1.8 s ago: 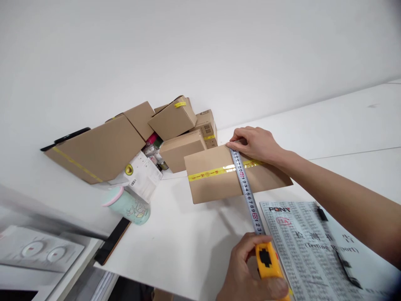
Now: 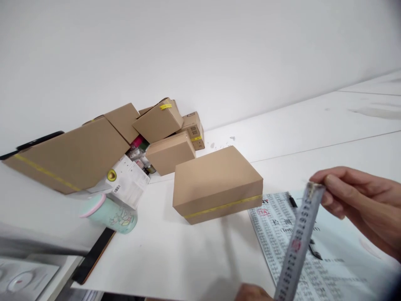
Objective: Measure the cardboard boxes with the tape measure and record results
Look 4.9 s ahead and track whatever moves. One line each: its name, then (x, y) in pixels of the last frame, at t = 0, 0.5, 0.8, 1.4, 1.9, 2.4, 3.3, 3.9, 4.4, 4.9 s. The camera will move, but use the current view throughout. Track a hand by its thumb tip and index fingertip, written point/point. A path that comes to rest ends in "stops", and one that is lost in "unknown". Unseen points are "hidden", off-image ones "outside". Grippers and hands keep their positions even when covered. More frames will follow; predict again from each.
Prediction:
yellow tape measure: (289, 284) (272, 299) (265, 240) (250, 226) stops
black and clear pen: (303, 226) (303, 226) (308, 219) (359, 211) (339, 205) (343, 197) (339, 199) stops
right hand: (321, 180)/(306, 184) (310, 217)/(313, 218) (300, 215)/(289, 209) (349, 195)/(317, 194) (294, 201)/(298, 202) (302, 204)/(316, 215) stops

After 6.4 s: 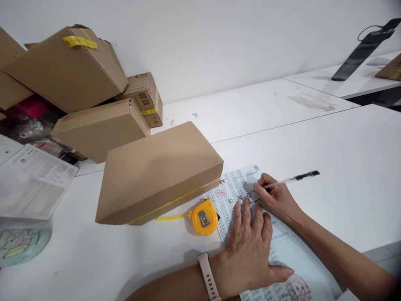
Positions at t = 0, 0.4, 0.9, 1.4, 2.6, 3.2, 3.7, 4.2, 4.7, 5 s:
yellow tape measure: (204, 217) (204, 217) (204, 217) (204, 217) (208, 256) (58, 199) (74, 188) (69, 191) (188, 280) (198, 229)
black and clear pen: (288, 181) (289, 179) (287, 179) (292, 180) (237, 215) stops
left hand: (302, 276)/(268, 213) (303, 277)/(268, 213) (303, 276)/(268, 213) (302, 275)/(267, 212) outside/(203, 229) (37, 195)/(68, 193) (66, 176)/(84, 177) (52, 182)/(75, 181) outside/(186, 247) (166, 277)/(188, 226)
right hand: (254, 185)/(263, 192) (254, 184)/(264, 191) (255, 184)/(264, 191) (255, 181)/(264, 189) (227, 250)/(230, 253) (204, 129)/(211, 140) (190, 138)/(202, 149) (192, 136)/(205, 146) (155, 127)/(175, 133) (142, 132)/(163, 134)

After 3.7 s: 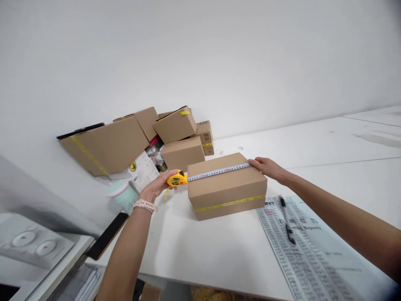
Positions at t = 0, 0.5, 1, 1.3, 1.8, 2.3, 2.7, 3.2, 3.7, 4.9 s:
yellow tape measure: (177, 179) (178, 179) (248, 247) (254, 220) (272, 233) (239, 242) (185, 225) (210, 217) (245, 245) (243, 263)
flat cardboard box with yellow tape stripe: (226, 185) (226, 185) (226, 185) (226, 185) (226, 185) (226, 185) (226, 185) (228, 180) (225, 170) (224, 179)
left hand: (180, 171)/(182, 174) (180, 171)/(182, 174) (249, 235)/(249, 217) (252, 196)/(253, 200) (275, 223)/(259, 207) (245, 247)/(230, 210) (182, 220)/(184, 207) (221, 214)/(202, 189) (258, 255)/(243, 219) (255, 262)/(237, 231)
right hand: (246, 160)/(254, 169) (247, 159)/(257, 167) (225, 151)/(236, 156) (213, 154)/(225, 157) (214, 158)/(225, 159) (231, 133)/(230, 143) (271, 175)/(261, 168) (244, 154)/(245, 154) (237, 148)/(224, 142) (245, 158)/(230, 152)

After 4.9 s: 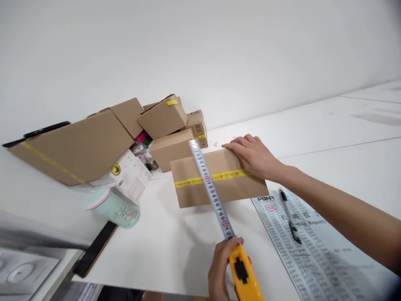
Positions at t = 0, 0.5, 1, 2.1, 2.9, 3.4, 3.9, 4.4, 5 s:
yellow tape measure: (244, 274) (268, 293) outside hidden (268, 228) stops
black and clear pen: (289, 217) (289, 217) (289, 217) (373, 198) (362, 210) (364, 213) (363, 212) stops
right hand: (240, 152)/(223, 147) (330, 169)/(288, 164) (370, 245)/(355, 252) (325, 198)/(321, 202) (310, 206)/(326, 216) (310, 207)/(322, 217) (311, 207)/(323, 217) stops

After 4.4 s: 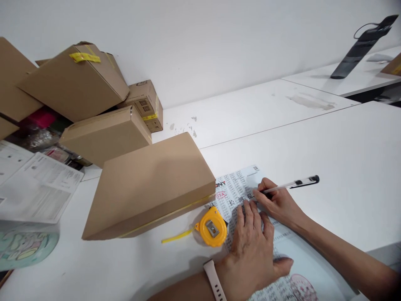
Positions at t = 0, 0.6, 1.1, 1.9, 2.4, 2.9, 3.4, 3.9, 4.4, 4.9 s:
yellow tape measure: (212, 228) (212, 228) (212, 228) (212, 228) (212, 228) (212, 228) (212, 228) (224, 259) (87, 259) (24, 226)
black and clear pen: (288, 186) (287, 185) (288, 186) (289, 183) (288, 182) (289, 183) (271, 205) (246, 222) stops
left hand: (292, 257)/(263, 211) (292, 257)/(262, 211) (293, 259)/(262, 211) (293, 258)/(263, 211) (293, 257)/(262, 211) (293, 258)/(262, 212) (261, 251)/(251, 224) (235, 271)/(214, 226) (67, 271)/(103, 212) (19, 205)/(51, 205)
right hand: (252, 190)/(261, 198) (251, 190)/(262, 197) (252, 190)/(263, 197) (253, 189)/(264, 197) (255, 189)/(265, 196) (255, 189)/(265, 196) (265, 186)/(253, 182) (262, 202)/(248, 203) (234, 167)/(234, 185) (190, 144)/(201, 156)

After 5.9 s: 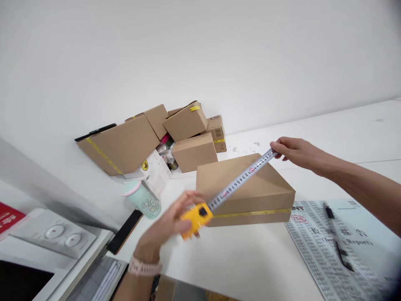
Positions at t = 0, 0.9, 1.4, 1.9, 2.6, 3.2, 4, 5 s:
yellow tape measure: (196, 219) (287, 256) (211, 258) (190, 223) (235, 235) (229, 235) (232, 231) hidden
flat cardboard box with yellow tape stripe: (243, 190) (243, 190) (243, 190) (246, 192) (226, 165) (227, 164) (227, 165) (230, 179)
left hand: (197, 223)/(204, 198) (295, 256)/(284, 225) (214, 268)/(200, 225) (180, 220)/(188, 199) (242, 248)/(242, 214) (230, 250)/(237, 217) (236, 240)/(238, 215) unknown
right hand: (266, 144)/(273, 156) (229, 159)/(243, 161) (276, 140)/(271, 150) (279, 173)/(275, 165) (242, 140)/(245, 147) (241, 140)/(244, 147) (236, 145)/(220, 145) (350, 201)/(311, 188)

